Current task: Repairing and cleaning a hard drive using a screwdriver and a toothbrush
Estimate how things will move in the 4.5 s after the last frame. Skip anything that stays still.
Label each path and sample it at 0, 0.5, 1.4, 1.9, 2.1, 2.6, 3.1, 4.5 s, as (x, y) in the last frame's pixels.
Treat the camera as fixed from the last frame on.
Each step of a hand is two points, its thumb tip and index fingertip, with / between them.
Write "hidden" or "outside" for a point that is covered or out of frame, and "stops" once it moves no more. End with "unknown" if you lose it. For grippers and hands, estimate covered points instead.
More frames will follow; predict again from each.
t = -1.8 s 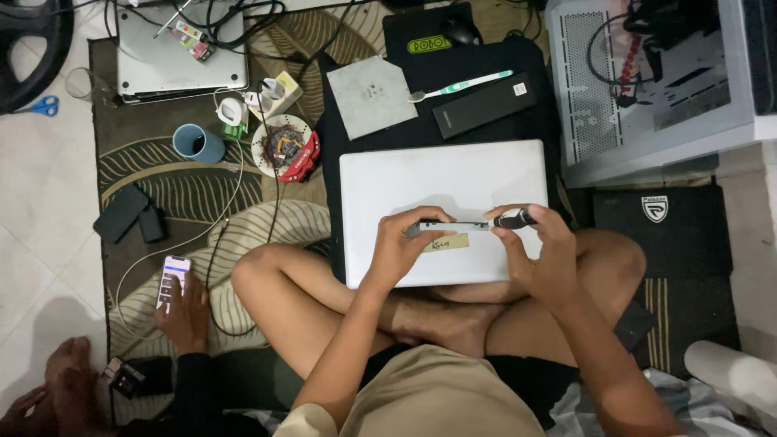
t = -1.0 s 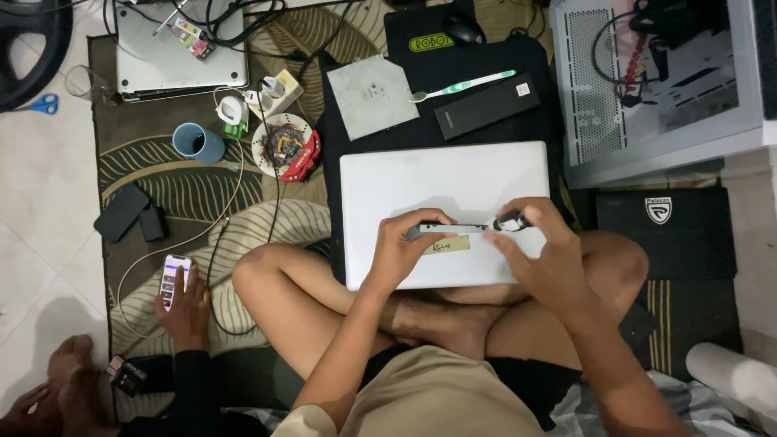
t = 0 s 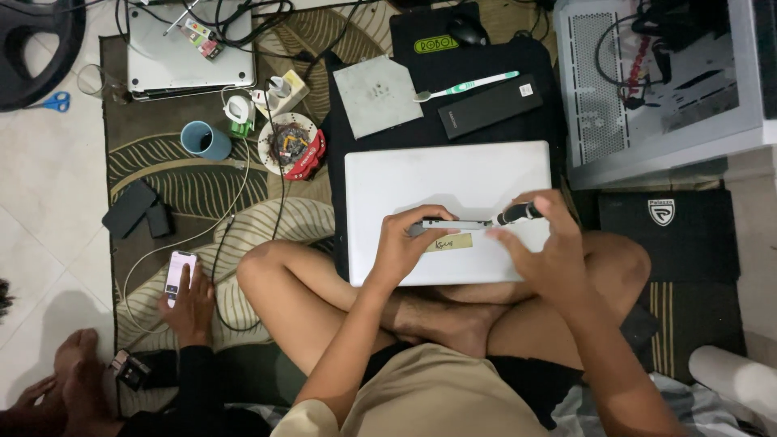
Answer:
black and white screwdriver: (515, 214) (517, 213) (543, 167) (517, 186) (534, 181) (505, 207) (498, 216) (498, 216)
black smartphone: (640, 327) (640, 327) (640, 327) (640, 327) (640, 327) (640, 327) (640, 334) (740, 287)
left hand: (454, 232)/(452, 221) (455, 232)/(451, 221) (449, 224)/(443, 201) (465, 203)/(463, 197) (448, 186)/(453, 177) (424, 137)/(424, 136) (426, 189)/(428, 171) (460, 228)/(452, 188)
right hand: (493, 232)/(540, 190) (493, 228)/(541, 190) (524, 171)/(542, 161) (501, 192)/(515, 179) (516, 189)/(531, 169) (492, 227)/(516, 186) (627, 324)/(674, 350) (762, 305)/(743, 270)

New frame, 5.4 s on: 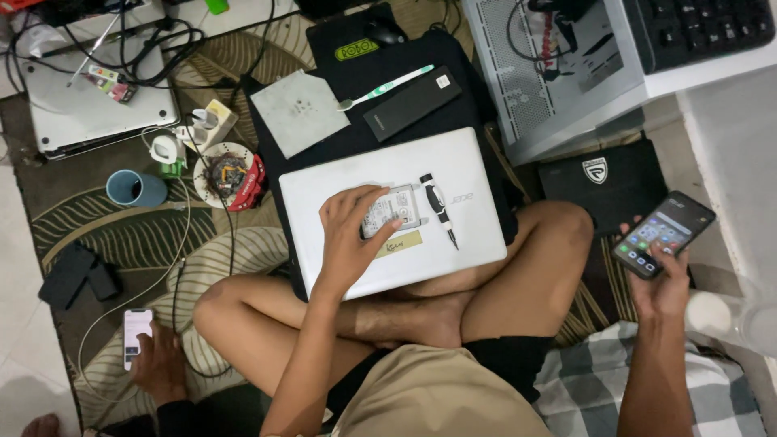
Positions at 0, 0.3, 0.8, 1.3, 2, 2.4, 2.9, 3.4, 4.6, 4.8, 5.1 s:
black smartphone: (664, 234) (659, 235) (647, 247) (643, 247) (651, 218) (653, 212) (650, 214) stops
right hand: (654, 250)/(670, 219) (656, 246)/(667, 228) (676, 229)/(654, 227) (695, 232)/(662, 218) (654, 247)/(656, 207) (637, 255)/(658, 212) (637, 242)/(656, 208) (636, 256)/(656, 205) (633, 242)/(654, 209) (630, 244)/(656, 208) (653, 237)/(653, 212)

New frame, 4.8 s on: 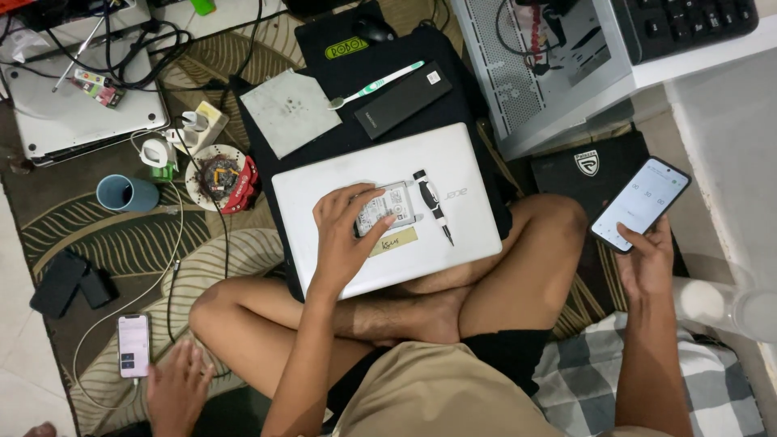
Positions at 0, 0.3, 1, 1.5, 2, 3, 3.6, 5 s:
2.5-inch hard drive: (384, 209) (384, 209) (384, 211) (385, 209) (378, 221) (372, 222) stops
metal hard drive caddy: (384, 209) (384, 209) (384, 211) (385, 209) (379, 225) (372, 222) stops
black and white screwdriver: (432, 205) (432, 205) (432, 205) (432, 205) (432, 205) (452, 172) (430, 189) (414, 206)
black smartphone: (640, 204) (639, 206) (647, 211) (646, 213) (611, 271) (588, 280) stops
left hand: (394, 221)/(385, 193) (394, 221)/(385, 192) (400, 238)/(391, 201) (399, 235)/(385, 193) (388, 239)/(371, 207) (381, 231)/(373, 219) stops
right hand: (621, 233)/(645, 196) (643, 225)/(643, 201) (673, 219)/(652, 191) (672, 221)/(653, 194) (640, 275)/(631, 284) (461, 186)/(455, 180) (430, 201)/(473, 156) (408, 216)/(423, 193)

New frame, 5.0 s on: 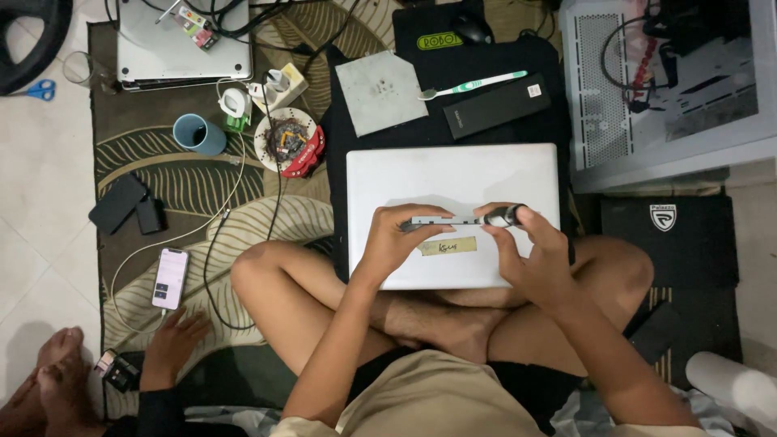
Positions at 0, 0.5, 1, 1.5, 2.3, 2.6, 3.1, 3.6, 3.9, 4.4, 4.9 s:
black and white screwdriver: (503, 216) (507, 214) (503, 210) (513, 205) (508, 208) (510, 204) (509, 208) (558, 177) (532, 188) (537, 189) (530, 189)
left hand: (447, 231)/(447, 217) (448, 233)/(449, 217) (448, 233)/(449, 219) (449, 233)/(449, 218) (448, 231)/(449, 217) (447, 230)/(448, 215) (447, 232)/(448, 217) (448, 238)/(453, 226) (455, 259)/(452, 245) (468, 210)/(471, 201) (423, 139)/(426, 140)
right hand: (485, 224)/(513, 205) (484, 224)/(519, 202) (482, 225)/(521, 197) (495, 223)/(528, 205) (480, 231)/(530, 184) (487, 219)/(507, 206) (489, 221)/(532, 193) (536, 187)/(617, 161) (517, 199)/(583, 171) (521, 200)/(587, 171) (511, 204)/(575, 170)

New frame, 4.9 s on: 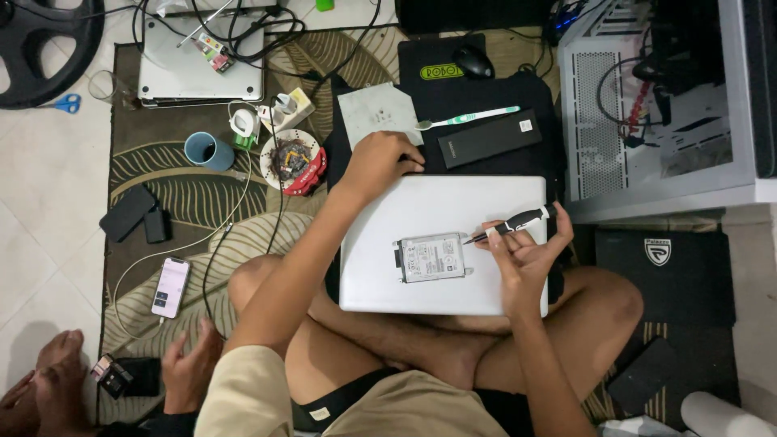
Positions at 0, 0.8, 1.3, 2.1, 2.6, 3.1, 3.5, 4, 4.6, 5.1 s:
2.5-inch hard drive: (432, 257) (432, 257) (434, 260) (430, 275) (426, 277) (419, 278) (419, 280) (412, 277) (426, 278) (433, 276)
metal hard drive caddy: (431, 257) (431, 257) (432, 261) (426, 276) (421, 277) (409, 279) (410, 279) (405, 278) (421, 279) (428, 276)
black and white screwdriver: (514, 223) (515, 224) (520, 226) (464, 262) (451, 269) (436, 284) (427, 284) (425, 274) (427, 273) (432, 268)
left hand: (417, 167)/(419, 169) (427, 156)/(427, 156) (428, 278)/(418, 238) (432, 284)/(430, 269) (429, 282)/(427, 270) stops
right hand: (497, 236)/(559, 207) (498, 236)/(560, 207) (502, 235)/(573, 209) (448, 267)/(504, 236) (439, 273)/(483, 245) (424, 285)/(428, 277) (420, 286)/(425, 277) (417, 282)/(422, 265) (426, 286)/(438, 255) (420, 284)/(438, 248)

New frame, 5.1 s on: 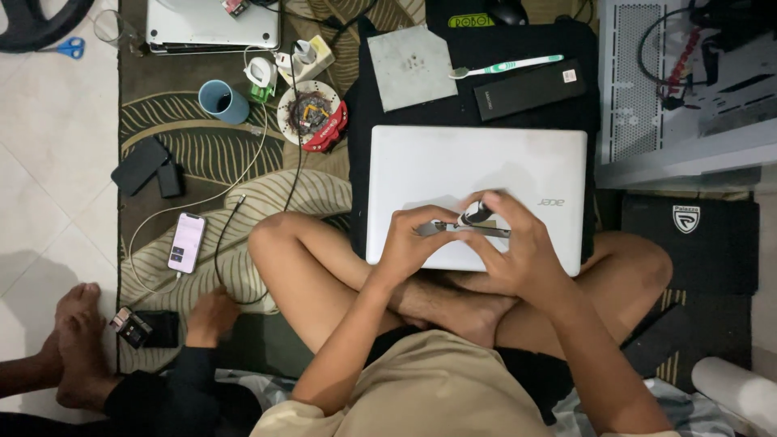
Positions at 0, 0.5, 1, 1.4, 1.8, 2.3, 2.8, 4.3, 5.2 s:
2.5-inch hard drive: (466, 228) (466, 227) (469, 224) (474, 209) (469, 213) (473, 209) (473, 209) (464, 194) (515, 249)
metal hard drive caddy: (461, 228) (461, 227) (466, 224) (471, 207) (468, 213) (472, 209) (472, 209) (465, 194) (439, 208)
black and white screwdriver: (475, 214) (475, 210) (503, 200) (540, 180) (528, 186) (533, 182) (555, 191) (546, 129) (546, 129)
left hand: (462, 237)/(457, 223) (462, 232)/(457, 223) (466, 231)/(463, 217) (463, 212)/(460, 191) (467, 216)/(466, 190) (473, 215)/(468, 211) (452, 123)/(457, 121) (460, 208)/(457, 176) (404, 205)/(422, 175)
right hand: (459, 232)/(484, 190) (459, 225)/(486, 190) (488, 218)/(541, 175) (527, 188)/(591, 152) (512, 199)/(565, 161) (511, 196)/(567, 160) (547, 199)/(603, 163) (570, 169)/(568, 145) (545, 215)/(526, 204)

